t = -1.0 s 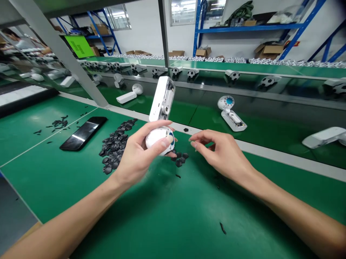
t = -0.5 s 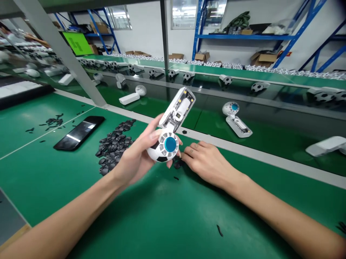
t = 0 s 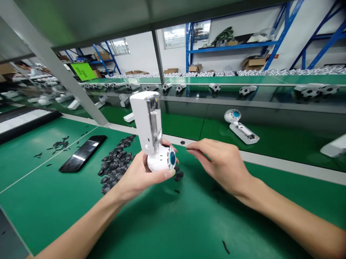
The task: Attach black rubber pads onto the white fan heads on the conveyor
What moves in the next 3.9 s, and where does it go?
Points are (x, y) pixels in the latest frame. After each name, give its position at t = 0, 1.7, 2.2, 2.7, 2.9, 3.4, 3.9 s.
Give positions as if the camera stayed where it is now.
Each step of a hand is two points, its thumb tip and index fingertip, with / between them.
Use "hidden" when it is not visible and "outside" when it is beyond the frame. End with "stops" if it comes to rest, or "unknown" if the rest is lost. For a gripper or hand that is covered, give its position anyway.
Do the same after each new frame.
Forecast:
white handheld fan: (153, 137) hidden (174, 143) (198, 117) (204, 131) stops
white handheld fan: (240, 127) (240, 127) (240, 127) (296, 132) (269, 105) (147, 139) (129, 164)

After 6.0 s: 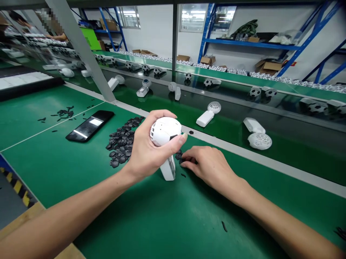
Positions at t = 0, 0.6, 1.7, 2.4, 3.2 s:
white handheld fan: (167, 146) (158, 144) (183, 186) (177, 177) (163, 157)
black rubber pad: (174, 137) (166, 133) (175, 140) (181, 149) (156, 121)
black rubber pad: hidden (189, 162) (180, 156) (170, 147) (160, 137)
left hand: (191, 136)/(176, 123) (179, 129)/(168, 121) (181, 130)/(181, 141) (181, 139)/(181, 148) (162, 108)/(164, 120)
right hand: (185, 163)/(183, 162) (201, 168)/(196, 173) (180, 157)/(183, 163) (169, 166)/(189, 163) (191, 149)/(190, 151)

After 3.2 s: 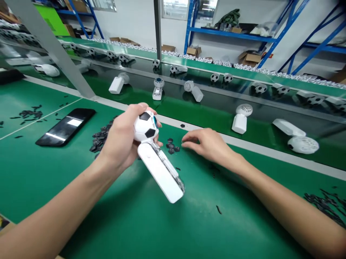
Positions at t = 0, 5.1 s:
white handheld fan: (241, 119) (294, 124)
white handheld fan: (194, 91) (341, 125)
right hand: (183, 143)/(183, 144) (290, 136)/(303, 134)

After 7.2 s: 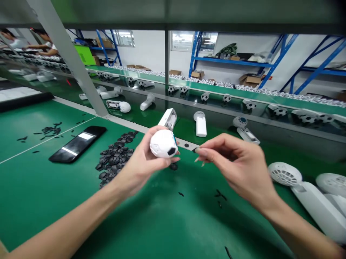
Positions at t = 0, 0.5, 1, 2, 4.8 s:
white handheld fan: (165, 135) (174, 138) (169, 135) (160, 129) (176, 147)
black rubber pad: (196, 150) (183, 164) hidden hidden hidden
left hand: (175, 160)/(168, 131) (169, 159)/(177, 151) unknown
right hand: (197, 149)/(200, 155) (183, 164)/(188, 171) (188, 161)/(178, 163) (213, 192)/(205, 193) (196, 179)/(201, 174)

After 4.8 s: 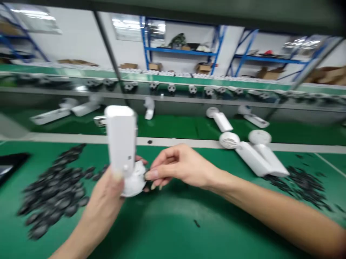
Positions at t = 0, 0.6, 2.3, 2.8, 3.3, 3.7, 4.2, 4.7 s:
white handheld fan: (124, 153) (154, 157) hidden hidden (132, 159) (144, 159) (189, 115) (225, 115)
white handheld fan: (149, 108) (149, 108) (149, 108) (149, 108) (149, 108) (149, 108) (184, 110) (200, 110)
black rubber pad: hidden (144, 185) hidden hidden (138, 188) (139, 191) hidden hidden
left hand: (114, 173)/(134, 164) (142, 175)/(151, 165) unknown
right hand: (138, 182)/(153, 172) (133, 202)/(149, 187) unknown

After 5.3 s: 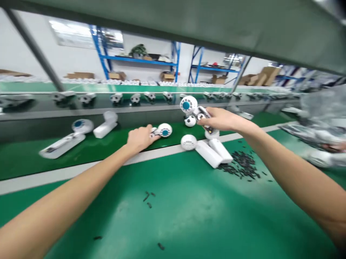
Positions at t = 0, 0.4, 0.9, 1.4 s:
white handheld fan: (196, 112) (233, 133) (241, 151) (252, 162)
white handheld fan: (159, 132) (185, 159) (200, 167) (229, 175)
left hand: (162, 135)/(154, 133) (189, 149)/(188, 158) (192, 150)/(178, 151) (226, 171)/(220, 162)
right hand: (199, 122)/(203, 122) (241, 143)/(240, 136) (216, 141)/(221, 127) (218, 136)/(212, 128)

